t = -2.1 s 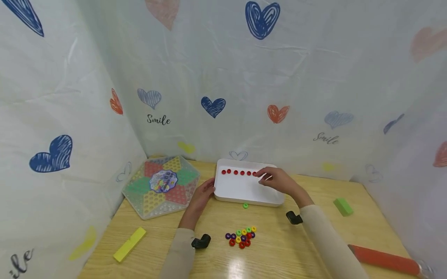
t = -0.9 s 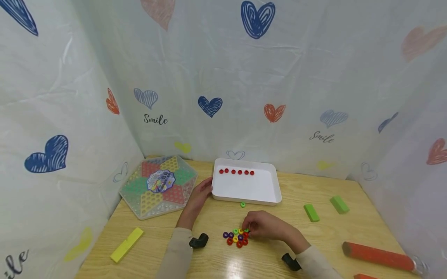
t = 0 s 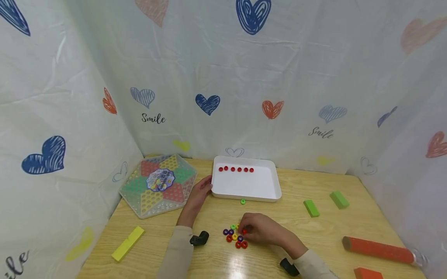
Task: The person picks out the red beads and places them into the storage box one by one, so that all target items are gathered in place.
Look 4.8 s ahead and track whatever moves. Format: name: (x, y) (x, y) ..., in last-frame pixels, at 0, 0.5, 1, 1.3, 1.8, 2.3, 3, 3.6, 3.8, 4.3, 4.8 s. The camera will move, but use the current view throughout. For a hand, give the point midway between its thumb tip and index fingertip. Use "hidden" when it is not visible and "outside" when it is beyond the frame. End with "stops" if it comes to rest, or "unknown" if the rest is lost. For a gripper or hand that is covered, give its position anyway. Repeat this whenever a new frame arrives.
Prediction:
red bead: (244, 232) (251, 207) (258, 179) (253, 169) (237, 162) (225, 162) stops
right hand: (239, 238) (247, 211) (254, 183) (248, 172) (233, 165) (223, 165) (220, 168) (221, 167) (223, 168) (227, 185) (226, 225)

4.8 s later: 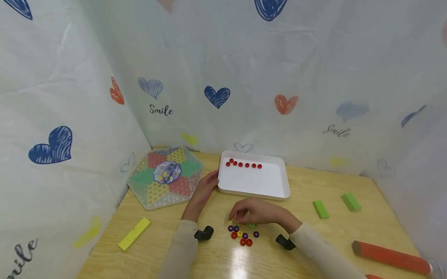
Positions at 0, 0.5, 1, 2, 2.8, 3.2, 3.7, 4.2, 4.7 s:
red bead: (234, 236) (234, 236) (232, 238) (240, 187) (234, 155) (232, 156) (226, 162) stops
right hand: (232, 223) (232, 239) (228, 243) (238, 191) (231, 158) (228, 160) (225, 164) (228, 167) (235, 198)

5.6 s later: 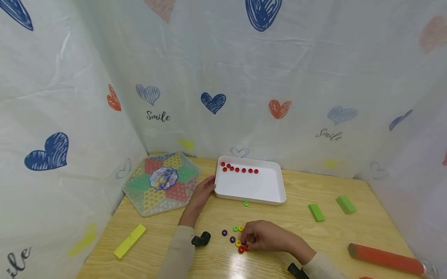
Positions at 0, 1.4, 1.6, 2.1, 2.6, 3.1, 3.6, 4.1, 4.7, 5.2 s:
red bead: (247, 247) (253, 212) (253, 196) (248, 168) (242, 162) (240, 167) stops
right hand: (243, 250) (250, 216) (251, 199) (246, 171) (240, 165) (238, 170) (238, 171) (239, 180) (240, 229) (239, 251)

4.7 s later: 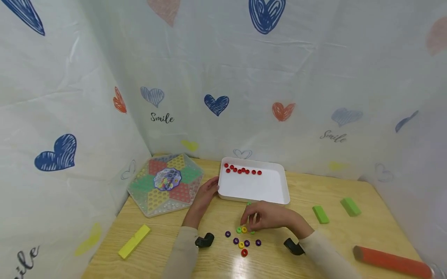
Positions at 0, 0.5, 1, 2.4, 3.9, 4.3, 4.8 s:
red bead: (244, 253) (244, 253) (245, 254) (250, 191) (241, 166) stops
right hand: (244, 229) (243, 252) (242, 259) (248, 194) (237, 169) stops

